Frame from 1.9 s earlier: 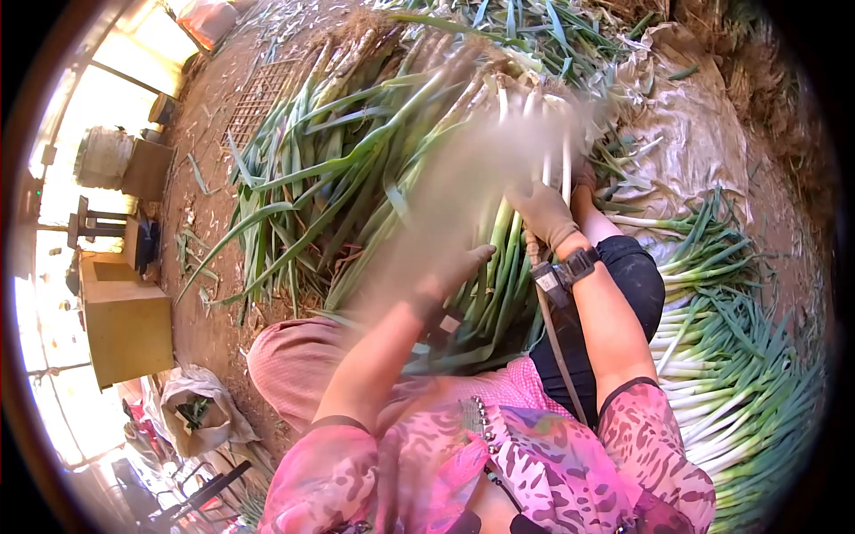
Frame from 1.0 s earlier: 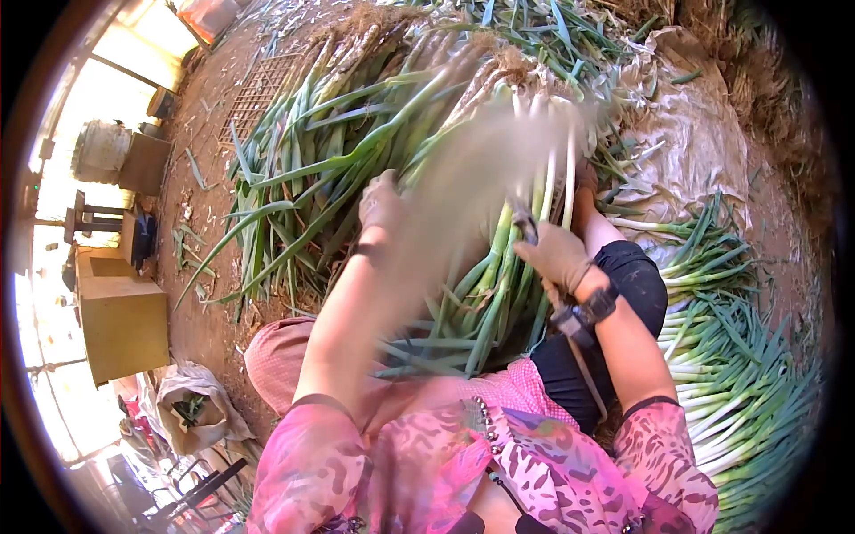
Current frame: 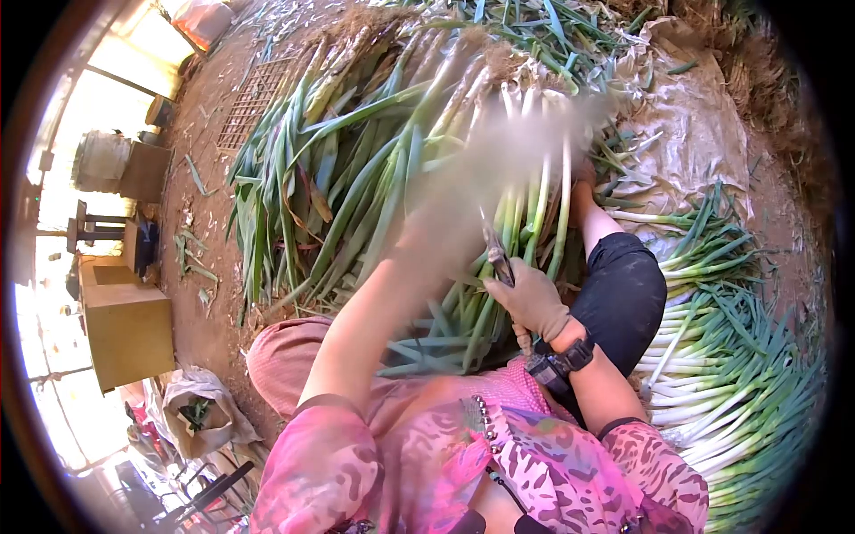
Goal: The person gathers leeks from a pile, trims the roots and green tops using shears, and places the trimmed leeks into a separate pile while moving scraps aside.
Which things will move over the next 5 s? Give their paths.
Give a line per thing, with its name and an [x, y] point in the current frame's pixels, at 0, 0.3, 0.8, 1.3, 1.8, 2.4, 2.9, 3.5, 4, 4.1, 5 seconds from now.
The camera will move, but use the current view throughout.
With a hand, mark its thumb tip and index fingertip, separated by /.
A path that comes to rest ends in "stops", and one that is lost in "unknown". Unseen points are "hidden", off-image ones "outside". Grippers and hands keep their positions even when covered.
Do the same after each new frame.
air blow gun with hose: [497, 256] [503, 238] [513, 193] [507, 193] [489, 241] [494, 264] [508, 193] [507, 196] [495, 222] [505, 218] [508, 237]
leek with long green leaves: [457, 214] [476, 235] [491, 232] [497, 233] [501, 218] [501, 218] hidden hidden hidden hidden hidden
leek with long green leaves: hidden hidden hidden [423, 144] [427, 164] [454, 210] [468, 221] [469, 227] [464, 213] hidden hidden
left hand: [470, 226]/[447, 219] [488, 244]/[464, 235] [495, 263]/[475, 256] [507, 269]/[491, 262] [448, 217]/[424, 200] [475, 253]/[459, 258] [469, 249]/[458, 256] [459, 247]/[464, 248] [457, 225]/[452, 233] [449, 213]/[440, 218] [429, 178]/[416, 170]
right hand: [487, 280]/[506, 278] [491, 254]/[511, 250] [498, 195]/[522, 195] [495, 201]/[515, 196] [484, 266]/[508, 259] [487, 295]/[510, 289] [489, 198]/[507, 200] [491, 200]/[504, 194] [486, 238]/[509, 232] [496, 234]/[519, 234] [497, 259]/[516, 257]

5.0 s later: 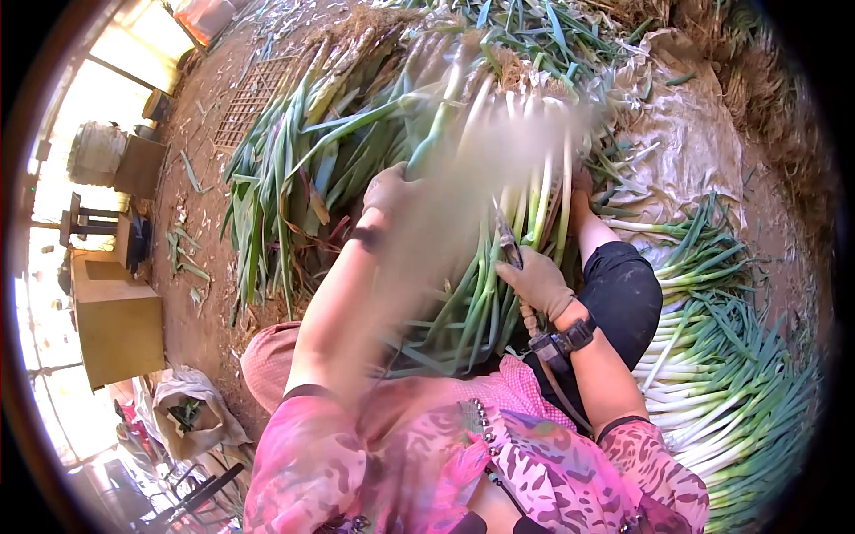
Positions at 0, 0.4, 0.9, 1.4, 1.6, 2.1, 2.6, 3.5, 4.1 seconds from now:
air blow gun with hose: [509, 244] [516, 235] [508, 246] [511, 236] [510, 197] [511, 215] [530, 166] [506, 222] [492, 263]
leek with bushy roots: [422, 154] [474, 183] [470, 183] [474, 188] [483, 187] [484, 188] [493, 193] [515, 201] hidden
leek with long green leaves: hidden hidden hidden hidden hidden hidden [412, 157] [427, 166] [443, 170]
left hand: [432, 184]/[418, 175] [495, 226]/[484, 217] [483, 207]/[478, 202] [487, 210]/[476, 204] [486, 214]/[475, 207] [487, 206]/[482, 204] [499, 221]/[495, 219] [421, 197]/[411, 189] [457, 190]/[448, 195]
right hand: [498, 266]/[516, 264] [505, 257]/[517, 259] [499, 274]/[520, 269] [502, 258]/[521, 257] [493, 201]/[512, 206] [500, 230]/[521, 229] [508, 144]/[525, 143] [495, 238]/[514, 241] [481, 288]/[501, 283]

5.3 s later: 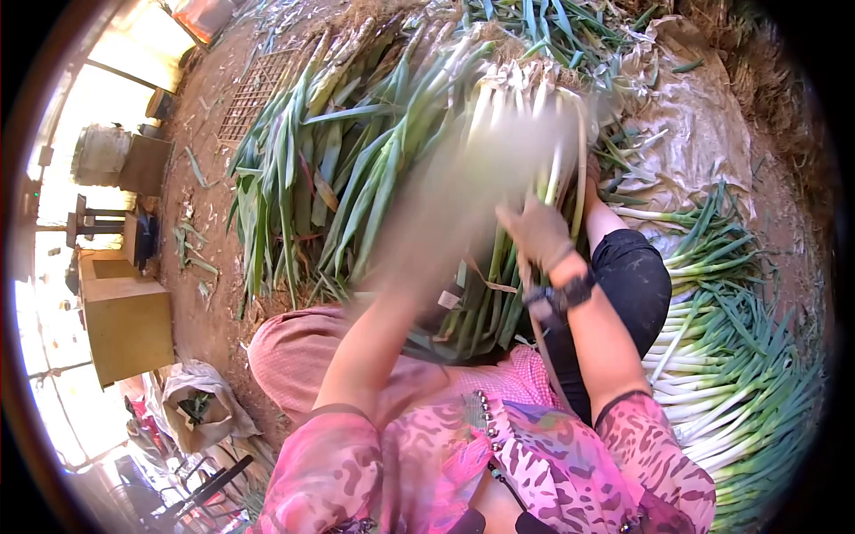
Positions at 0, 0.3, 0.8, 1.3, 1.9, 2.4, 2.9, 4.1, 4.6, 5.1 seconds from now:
air blow gun with hose: [517, 207] [514, 189] [516, 182] [518, 198] [506, 213] [507, 210] [479, 234] [463, 260] [473, 231] [479, 183]
leek with long green leaves: [468, 194] [475, 198] [498, 214] [487, 201] [487, 201] [487, 201] hidden hidden hidden hidden
small bunch of leeks: [403, 142] [403, 142] [403, 142] [400, 129] [421, 121] [440, 119] [423, 138] [409, 160] [404, 162] [417, 151]
left hand: [480, 217]/[468, 208] [472, 241]/[470, 238] [490, 260]/[483, 255] [392, 173]/[374, 155] [419, 148]/[410, 129] [433, 145]/[422, 126] [423, 171]/[410, 164] [387, 168]/[396, 186] [377, 199]/[367, 186] [430, 177]/[414, 164]
right hand: [501, 206]/[520, 211] [500, 192]/[518, 195] [493, 175]/[512, 182] [508, 213]/[530, 214] [497, 232]/[514, 227] [493, 222]/[515, 224] [464, 247]/[483, 241] [455, 283]/[470, 284] [460, 246]/[479, 248] [459, 178]/[468, 188]

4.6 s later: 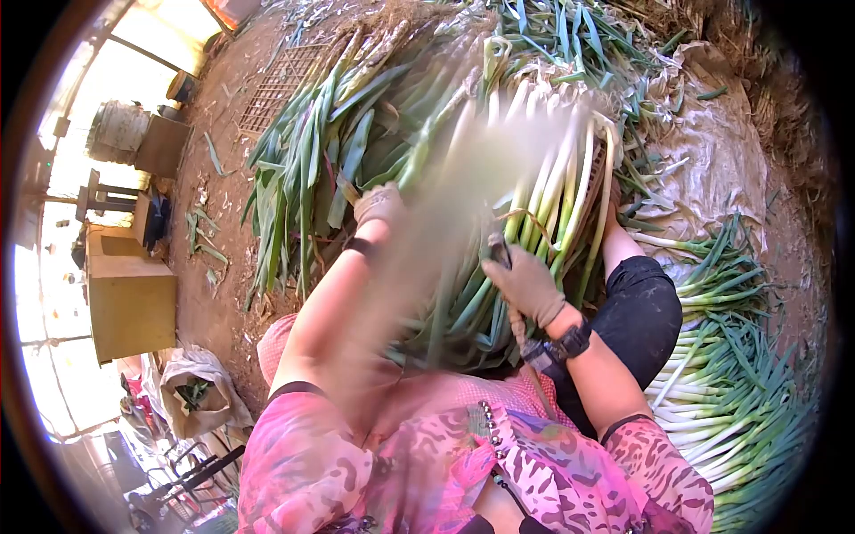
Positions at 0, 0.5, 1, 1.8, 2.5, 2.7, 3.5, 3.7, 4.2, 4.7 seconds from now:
air blow gun with hose: [498, 251] [507, 201] [501, 198] [500, 180] [503, 187] [484, 202] [467, 240] [463, 237] [465, 228] [470, 215]
small bunch of leeks: [434, 174] [448, 165] [454, 180] [475, 196] [473, 201] [466, 222] hidden hidden hidden hidden
small bunch of leeks: hidden hidden hidden [418, 145] [418, 145] [414, 153] [428, 170] [427, 172] [433, 179] [433, 182]
left hand: [402, 208]/[393, 193] [457, 191]/[442, 175] [464, 197]/[449, 187] [480, 211]/[470, 201] [462, 193]/[452, 195] [414, 184]/[403, 181] [453, 201]/[437, 193] [458, 195]/[442, 191] [461, 192]/[448, 170] [451, 206]/[444, 191]
right hand: [485, 265]/[502, 268] [489, 197]/[496, 206] [479, 178]/[492, 179] [486, 177]/[513, 183] [483, 172]/[496, 177] [473, 212]/[492, 213] [453, 257]/[475, 246] [450, 244]/[472, 242] [450, 235]/[475, 237] [456, 222]/[477, 228]

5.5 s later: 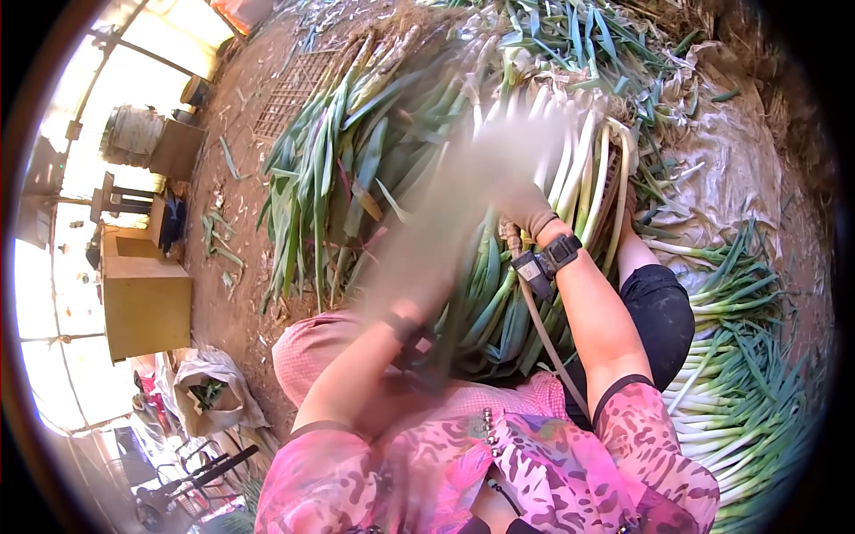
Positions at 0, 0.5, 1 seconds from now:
air blow gun with hose: [505, 214] [563, 179] [564, 183]
small bunch of leeks: [464, 207] [471, 168] [466, 157]
left hand: [454, 256]/[446, 251] [498, 181]/[480, 181] [465, 177]/[463, 167]
right hand: [482, 195]/[496, 191] [529, 170]/[546, 159] [487, 169]/[480, 174]

